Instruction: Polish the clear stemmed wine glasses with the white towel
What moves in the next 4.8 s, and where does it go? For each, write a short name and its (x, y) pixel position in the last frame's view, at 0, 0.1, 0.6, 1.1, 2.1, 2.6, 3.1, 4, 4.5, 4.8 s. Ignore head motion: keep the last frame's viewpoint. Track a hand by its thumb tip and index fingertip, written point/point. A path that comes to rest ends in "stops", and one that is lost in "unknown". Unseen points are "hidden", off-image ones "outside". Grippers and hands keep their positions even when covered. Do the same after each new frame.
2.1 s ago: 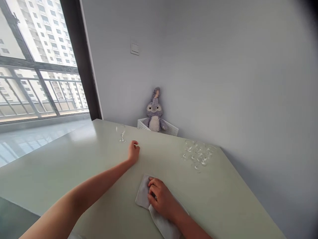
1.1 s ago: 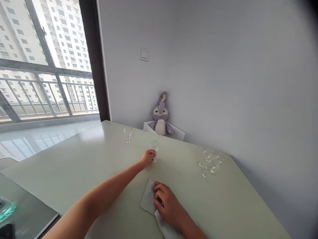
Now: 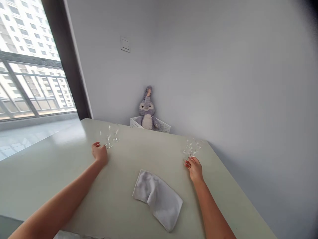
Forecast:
clear stemmed wine glass: (190, 155) (187, 155) (159, 156) (127, 152) (100, 146) stops
clear stemmed wine glass: (191, 145) (191, 145) (191, 145) (191, 145) (191, 145) (191, 145) (166, 142) (132, 137) (121, 136) (121, 134)
right hand: (189, 159)/(191, 158) (184, 159)/(186, 158) (163, 169)/(162, 160) (163, 170)/(160, 166) (165, 168)/(162, 167) (171, 162)/(169, 159) unknown

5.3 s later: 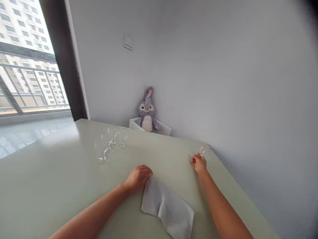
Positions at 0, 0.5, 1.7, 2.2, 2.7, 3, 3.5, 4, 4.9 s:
white towel: (167, 206) (167, 206) (153, 194) (158, 155) (218, 164) (220, 177) (173, 200) (158, 170) (165, 164)
clear stemmed wine glass: (201, 153) (150, 147) (118, 145) (118, 145) (118, 145) (118, 145) (118, 145) (117, 148) (146, 156)
left hand: (150, 174)/(153, 175) (151, 190)/(154, 191) (137, 164)/(140, 155) (134, 159)/(133, 151) (134, 158)/(133, 151) (134, 158)/(133, 151) (132, 158)/(130, 150) (124, 155)/(116, 151) (147, 159)/(144, 151)
right hand: (193, 154)/(197, 154) (146, 151)/(147, 149) (155, 200)/(147, 192) (155, 159)/(153, 153) (214, 160)/(215, 158) (219, 177)/(219, 173) (178, 215)/(171, 198) (151, 173)/(153, 170) (176, 164)/(170, 163)

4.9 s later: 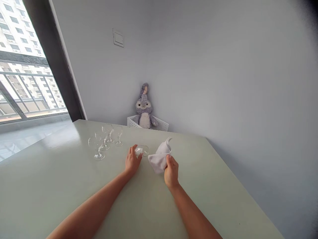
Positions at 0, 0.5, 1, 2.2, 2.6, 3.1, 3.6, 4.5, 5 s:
white towel: (160, 158) (149, 170) (161, 180) (163, 156) (165, 170) (142, 181) (151, 182) (142, 194) (141, 196)
clear stemmed wine glass: (141, 151) (141, 155) (154, 166) (143, 156) (155, 165) (152, 155) (152, 158) (137, 155) (182, 149)
left hand: (141, 154)/(138, 146) (143, 158)/(147, 149) (154, 171)/(153, 165) (145, 158)/(145, 159) (155, 170)/(157, 161) (151, 160)/(151, 154) (155, 167)/(151, 150) (148, 158)/(141, 148) (155, 175)/(156, 163)
right hand: (167, 157)/(161, 157) (148, 166)/(147, 169) (159, 175)/(159, 175) (160, 160)/(160, 152) (169, 153)/(168, 162) (152, 163)/(146, 163) (156, 160)/(152, 164) (150, 166)/(152, 166) (175, 154)/(175, 154)

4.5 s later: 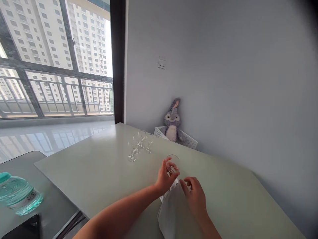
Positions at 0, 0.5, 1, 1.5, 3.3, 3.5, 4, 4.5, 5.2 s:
white towel: (169, 209) (167, 211) (168, 207) (168, 207) (198, 198) (197, 202) (194, 181) (180, 188) (189, 198)
clear stemmed wine glass: (149, 143) (149, 143) (149, 143) (149, 143) (170, 162) (169, 161) (171, 162) (179, 176) (182, 186)
clear stemmed wine glass: (172, 166) (220, 175) (233, 175) (230, 171) stops
left hand: (179, 173)/(173, 161) (183, 195)/(185, 181) (179, 184)/(182, 181) (174, 174)/(178, 173) (168, 164)/(167, 157) (170, 166)/(166, 162) (170, 167)/(168, 161) (173, 175)/(179, 169) (182, 185)/(180, 187)
right hand: (180, 182)/(181, 184) (208, 178)/(207, 179) (227, 179)/(227, 180) (228, 177)/(229, 176) (201, 177)/(199, 179) (197, 178)/(197, 183) (201, 176)/(198, 173) (179, 185)/(177, 186) (190, 191)/(185, 187)

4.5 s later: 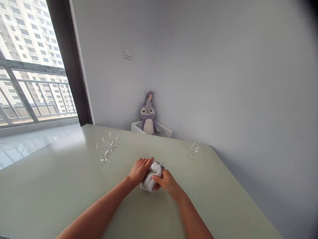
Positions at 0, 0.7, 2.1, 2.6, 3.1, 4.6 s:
white towel: (152, 178) (160, 184) (173, 158) (167, 177) (166, 175) (152, 187)
clear stemmed wine glass: (155, 167) (156, 175) (149, 158) (159, 174) (162, 163) (147, 162)
left hand: (149, 167)/(154, 160) (157, 174)/(155, 176) (148, 161)/(144, 169) (158, 176)/(158, 175) (155, 172)/(160, 170) (153, 160)/(153, 162)
right hand: (153, 175)/(152, 177) (162, 178)/(159, 176) (169, 163)/(169, 156) (168, 161)/(168, 171) (174, 160)/(167, 164) (155, 167)/(151, 168)

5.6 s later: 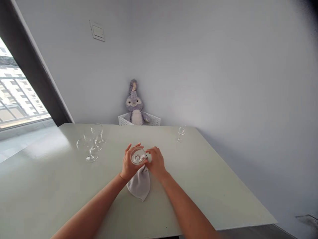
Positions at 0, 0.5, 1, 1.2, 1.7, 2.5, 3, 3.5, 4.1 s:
white towel: (140, 181) (141, 182) (141, 182) (141, 182) (141, 182) (141, 182) (139, 181) (142, 180) (161, 162)
clear stemmed wine glass: (87, 150) (87, 150) (87, 150) (87, 150) (87, 150) (87, 150) (87, 150) (88, 149) (140, 148)
clear stemmed wine glass: (139, 157) (144, 160) (153, 152) (162, 146) (184, 137) stops
left hand: (147, 160)/(140, 150) (150, 163)/(144, 151) (150, 161)/(147, 149) (149, 162)/(148, 152) (148, 163)/(149, 156) (143, 156)/(141, 148) (103, 146)/(94, 143) (95, 151)/(84, 149) (142, 152)/(135, 141)
right hand: (144, 159)/(145, 155) (141, 165)/(138, 164) (152, 153)/(150, 153) (161, 147)/(158, 146) (181, 143)/(181, 146) (182, 143)/(181, 143) (143, 165)/(143, 162) (147, 162)/(147, 165) (169, 152)/(168, 151)

